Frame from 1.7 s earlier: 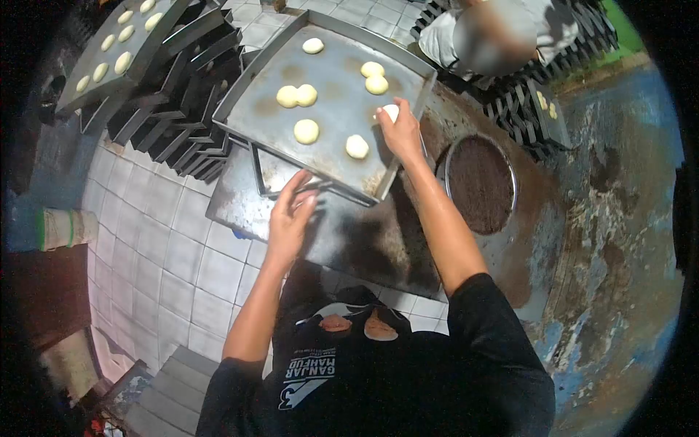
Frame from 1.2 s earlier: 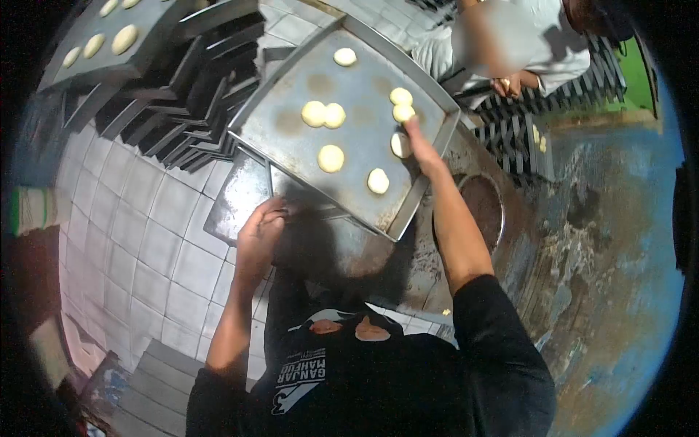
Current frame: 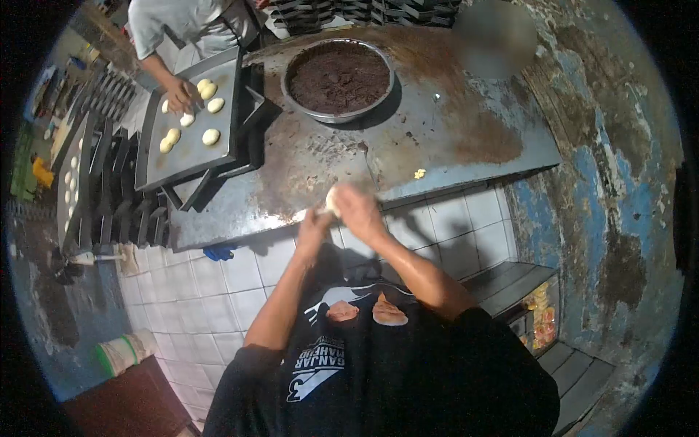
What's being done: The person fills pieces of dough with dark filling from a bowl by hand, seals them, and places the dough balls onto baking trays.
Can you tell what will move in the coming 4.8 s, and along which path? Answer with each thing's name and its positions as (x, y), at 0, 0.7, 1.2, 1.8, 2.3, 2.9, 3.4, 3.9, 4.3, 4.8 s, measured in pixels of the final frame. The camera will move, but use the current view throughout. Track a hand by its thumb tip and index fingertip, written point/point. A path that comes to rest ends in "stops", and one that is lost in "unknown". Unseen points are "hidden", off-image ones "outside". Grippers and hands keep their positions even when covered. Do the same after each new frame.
pale dough ball: (333, 201) (277, 138) (277, 119) (291, 142) (320, 160) (276, 197) (182, 168) (182, 159) (182, 154) (182, 154)
pale dough ball: (173, 135) (173, 135) (173, 135) (173, 135) (173, 135) (173, 135) (173, 135) (173, 135) (171, 137) (248, 164)
metal spoon: (369, 169) (331, 134) (317, 105) (338, 146) hidden hidden hidden hidden hidden (346, 160)
left hand: (326, 210)/(328, 206) (289, 133)/(282, 118) (285, 110)/(276, 102) (299, 144)/(291, 132) (339, 155)/(335, 152) (273, 183)/(281, 174) (163, 183)/(162, 178) (141, 202)/(134, 193) (161, 159)/(160, 149) (224, 145)/(239, 154)
right hand: (330, 207)/(330, 200) (333, 129)/(335, 131) (313, 92)/(314, 99) (334, 145)/(334, 140) (343, 154)/(336, 135) (280, 182)/(274, 167) (168, 166)/(172, 166) (168, 160)/(169, 153) (165, 135)/(164, 120) (237, 161)/(239, 150)

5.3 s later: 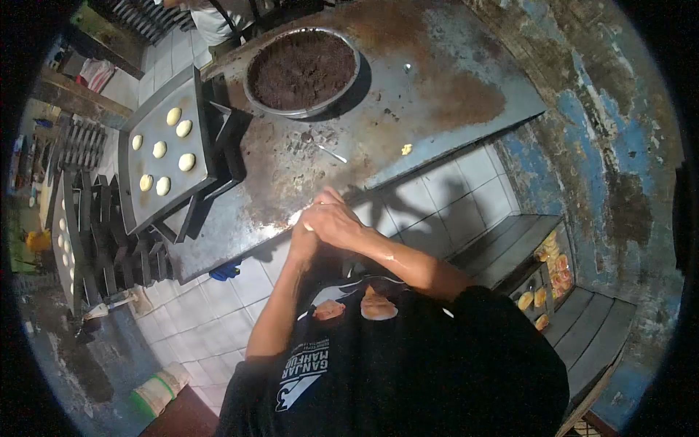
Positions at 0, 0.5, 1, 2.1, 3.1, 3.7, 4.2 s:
pale dough ball: (299, 220) (270, 165) (237, 122) (262, 139) (302, 148) (336, 177) (276, 222)
metal spoon: (329, 152) (323, 142) (275, 87) (320, 140) (344, 170) stops
left hand: (319, 216)/(317, 205) (282, 166)/(270, 148) (243, 115)/(235, 106) (265, 142)/(257, 130) (323, 148)/(307, 135) (352, 175)/(344, 164) (292, 208)/(279, 187)
right hand: (310, 215)/(309, 208) (323, 155)/(323, 149) (272, 87)/(276, 90) (316, 141)/(310, 136) (327, 143)/(314, 119) (348, 173)/(341, 150) (281, 213)/(259, 190)

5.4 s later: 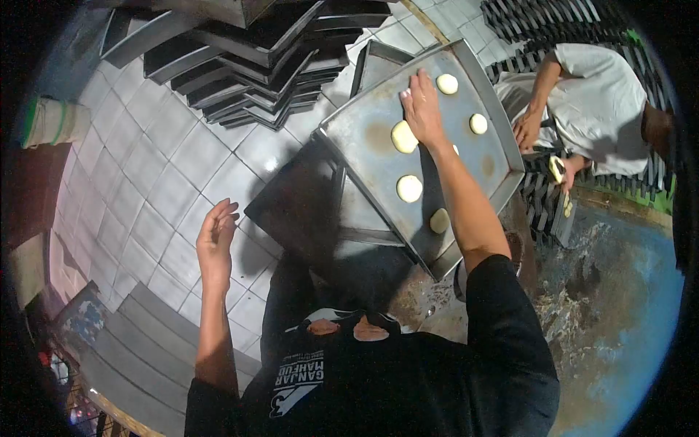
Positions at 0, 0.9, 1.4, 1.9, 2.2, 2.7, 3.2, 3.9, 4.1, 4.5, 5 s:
pale dough ball: (404, 137) (418, 319) (397, 350) (434, 343) (439, 338) (446, 351) (415, 348) (467, 298) (464, 292) (473, 295) (451, 321)
metal spoon: (426, 317) (426, 317) (426, 317) (426, 317) (426, 317) (426, 317) (428, 313) (452, 306) (461, 303) (477, 298) (443, 319)
left hand: (226, 213)/(234, 198) (442, 328)/(438, 330) (404, 362)/(407, 353) (438, 358)/(441, 350) (446, 350)/(445, 346) (446, 356)/(447, 348) (419, 354)/(424, 340) (471, 309)/(476, 290) (468, 302)/(472, 289) (478, 302)/(478, 291) (446, 330)/(455, 314)
right hand: (403, 94)/(415, 77) (431, 345)/(435, 335) (418, 371)/(419, 366) (442, 343)/(447, 336) (438, 351)/(442, 345) (452, 371)/(463, 364) (426, 329)/(430, 324) (480, 301)/(477, 300) (474, 295)/(472, 295) (477, 316)/(479, 309) (460, 332)/(466, 322)

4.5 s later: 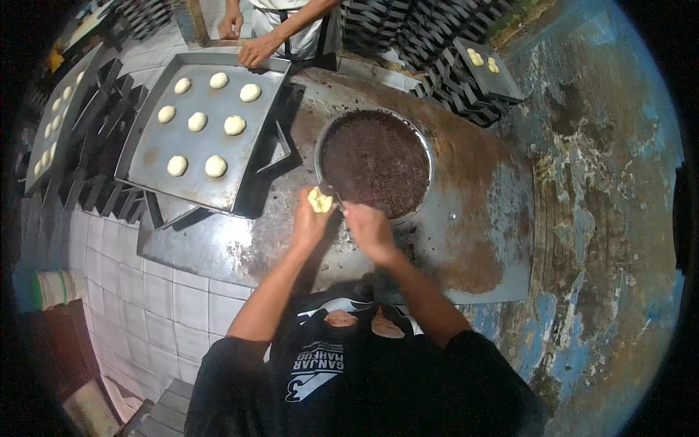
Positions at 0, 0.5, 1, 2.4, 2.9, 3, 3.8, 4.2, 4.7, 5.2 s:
metal baking tray with dough balls: (203, 129) (203, 129) (203, 129) (203, 129) (203, 129) (203, 129) (198, 137) (170, 160) (52, 160) (45, 129)
pale dough ball: (320, 200) (332, 255) (371, 327) (198, 290) (123, 176) (123, 176) stops
metal spoon: (337, 201) (349, 254) stops
left hand: (333, 204)/(317, 192) (336, 264)/(329, 237) (379, 316)/(371, 290) (183, 272)/(204, 239) (116, 251)/(118, 241) (118, 269)/(120, 261) (143, 246)/(144, 236) (129, 274)/(127, 260) unknown
right hand: (349, 220)/(343, 209) (361, 256)/(364, 240) (380, 311)/(377, 298) (206, 281)/(208, 261) (136, 174)/(137, 159) (138, 175)/(137, 159) (220, 210)/(222, 203) (224, 258)/(217, 239) (95, 177)/(97, 181) (73, 72)/(81, 78)

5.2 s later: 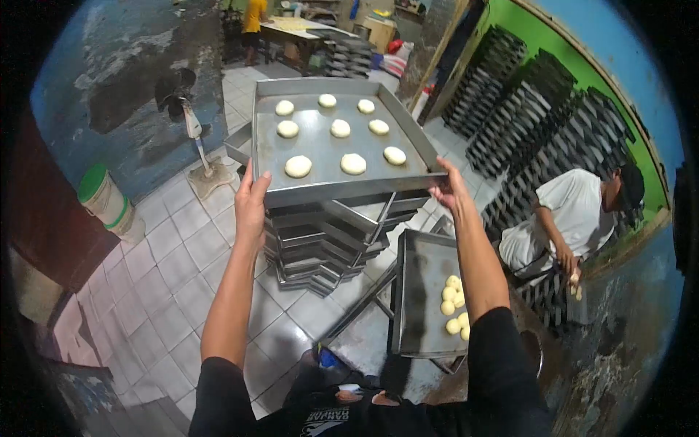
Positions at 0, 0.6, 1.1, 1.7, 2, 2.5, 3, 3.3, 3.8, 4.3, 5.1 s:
metal baking tray with dough balls: (341, 140) (355, 140) stops
pale dough ball: (453, 326) (453, 326) (426, 380) (454, 434) (457, 424) (486, 388) (482, 383) (492, 382) (479, 377) (493, 379) (495, 411)
metal spoon: (477, 413) (477, 413) (477, 413) (477, 413) (477, 409) (507, 388) (494, 391) (495, 386) (499, 385) (493, 384) hidden
left hand: (266, 174)/(256, 158) (305, 303)/(304, 297) (446, 376)/(443, 376) outside/(454, 432) (472, 435)/(477, 424) (501, 396)/(505, 384) (498, 390)/(499, 379) (508, 388)/(507, 378) (491, 388)/(494, 378) (508, 385)/(506, 378) (504, 423)/(502, 413)
right hand: (444, 157)/(428, 163) (465, 324)/(463, 331) (447, 392)/(453, 388) outside (489, 421)/(488, 420) (524, 395)/(522, 396) (513, 391)/(511, 394) (519, 392)/(515, 391) (518, 393)/(516, 395) (508, 399)/(513, 388) (515, 427)/(516, 420)

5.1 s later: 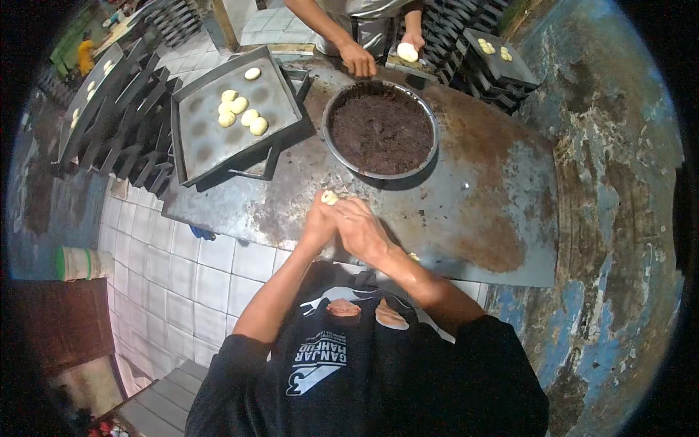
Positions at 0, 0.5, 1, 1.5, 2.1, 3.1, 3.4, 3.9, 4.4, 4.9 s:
pale dough ball: (329, 198) (334, 230) (300, 237) (238, 202) hidden (202, 149) stops
pale dough ball: (258, 126) (258, 126) (258, 126) (258, 126) (258, 126) (264, 192) (314, 233) (308, 251) (303, 177) (307, 163)
metal spoon: hidden hidden hidden (355, 212) (355, 212) (355, 212) (355, 212) (339, 210) (372, 162) (367, 169)
left hand: (350, 212)/(336, 197) (360, 229)/(358, 220) (324, 251)/(318, 228) (202, 196)/(222, 181) (158, 212)/(159, 206) (232, 179)/(246, 180) (297, 217)/(309, 227) (320, 256)/(320, 244) (313, 178)/(306, 152) (318, 157)/(313, 145)
right hand: (346, 212)/(333, 198) (360, 237)/(374, 217) (329, 242)/(325, 206) (219, 212)/(223, 197) (190, 158)/(188, 144) (240, 190)/(246, 175) (309, 240)/(312, 232) (339, 221)/(338, 218) (371, 161)/(375, 159) (368, 156)/(370, 163)

